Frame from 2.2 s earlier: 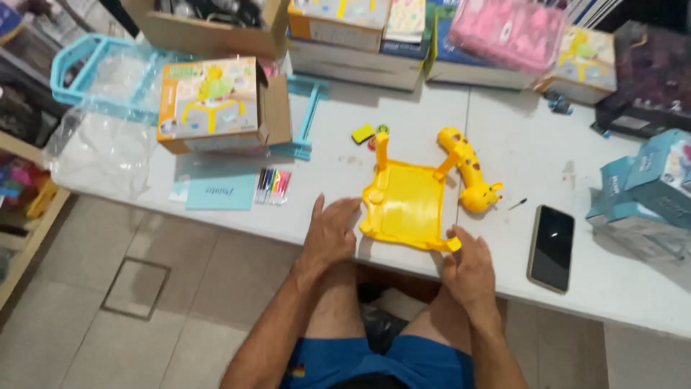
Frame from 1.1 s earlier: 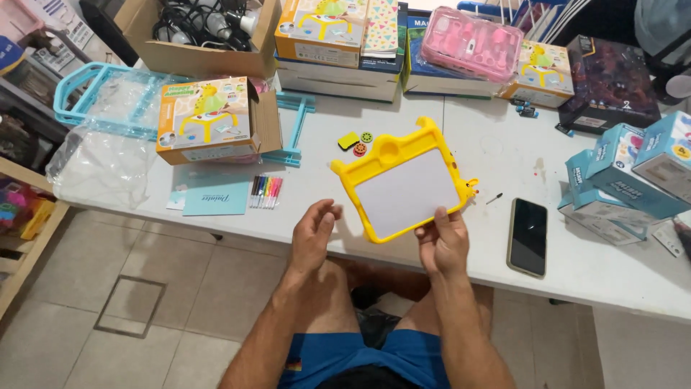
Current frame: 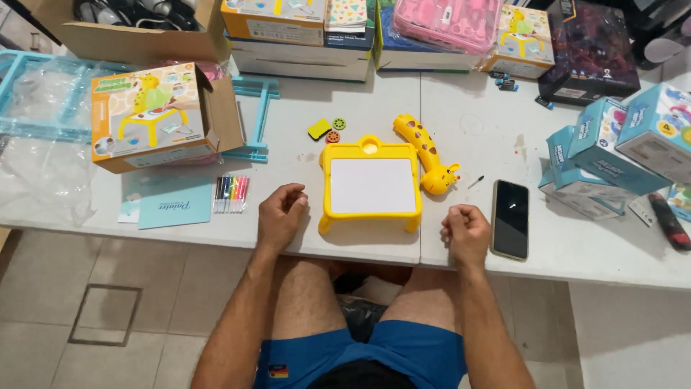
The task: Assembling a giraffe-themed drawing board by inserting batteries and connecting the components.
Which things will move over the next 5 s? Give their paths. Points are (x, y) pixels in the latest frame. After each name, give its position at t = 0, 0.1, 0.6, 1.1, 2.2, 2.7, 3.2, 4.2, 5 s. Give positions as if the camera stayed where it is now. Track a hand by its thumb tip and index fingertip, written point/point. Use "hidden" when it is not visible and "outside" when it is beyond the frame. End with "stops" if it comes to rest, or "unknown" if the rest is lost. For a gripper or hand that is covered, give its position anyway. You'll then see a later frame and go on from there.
left hand: (302, 199)/(303, 187) (305, 200)/(305, 189) (307, 206)/(308, 197) (310, 205)/(310, 197) (317, 199)/(318, 197) (310, 201)/(314, 200) stops
right hand: (455, 208)/(451, 210) (443, 210)/(443, 210) (439, 218)/(440, 217) (439, 218)/(438, 220) (428, 218)/(436, 234) (428, 222)/(444, 238) (429, 223)/(448, 240) (429, 225)/(448, 246) (421, 225)/(432, 240)

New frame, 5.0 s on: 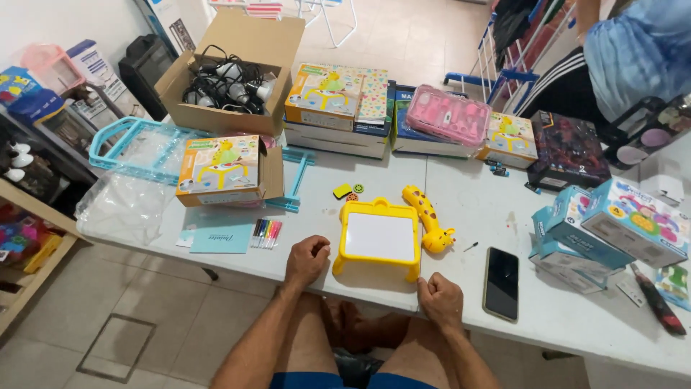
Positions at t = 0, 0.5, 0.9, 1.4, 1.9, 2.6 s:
left hand: (328, 244)/(329, 242) (330, 244)/(331, 242) (331, 242)/(331, 240) (337, 246)/(344, 238) (341, 247)/(347, 240) (335, 244)/(336, 244)
right hand: (417, 277)/(426, 290) (418, 278)/(427, 292) (419, 279)/(428, 293) (412, 284)/(416, 270) stops

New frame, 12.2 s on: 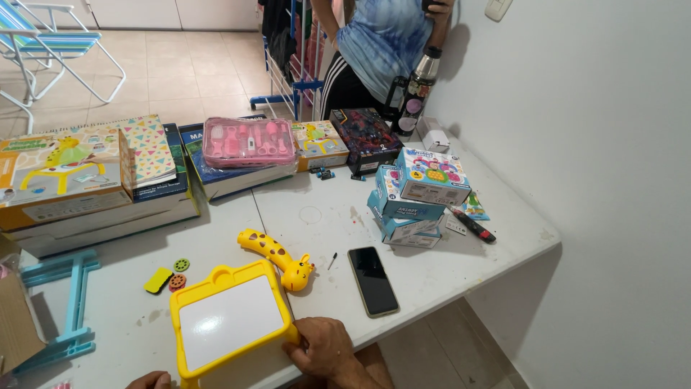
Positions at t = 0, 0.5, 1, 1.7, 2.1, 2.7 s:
right hand: (286, 346)/(300, 343) (286, 344)/(301, 341) (288, 342)/(303, 339) (309, 337)/(321, 325) (324, 281)/(328, 274) (272, 263)/(282, 246)

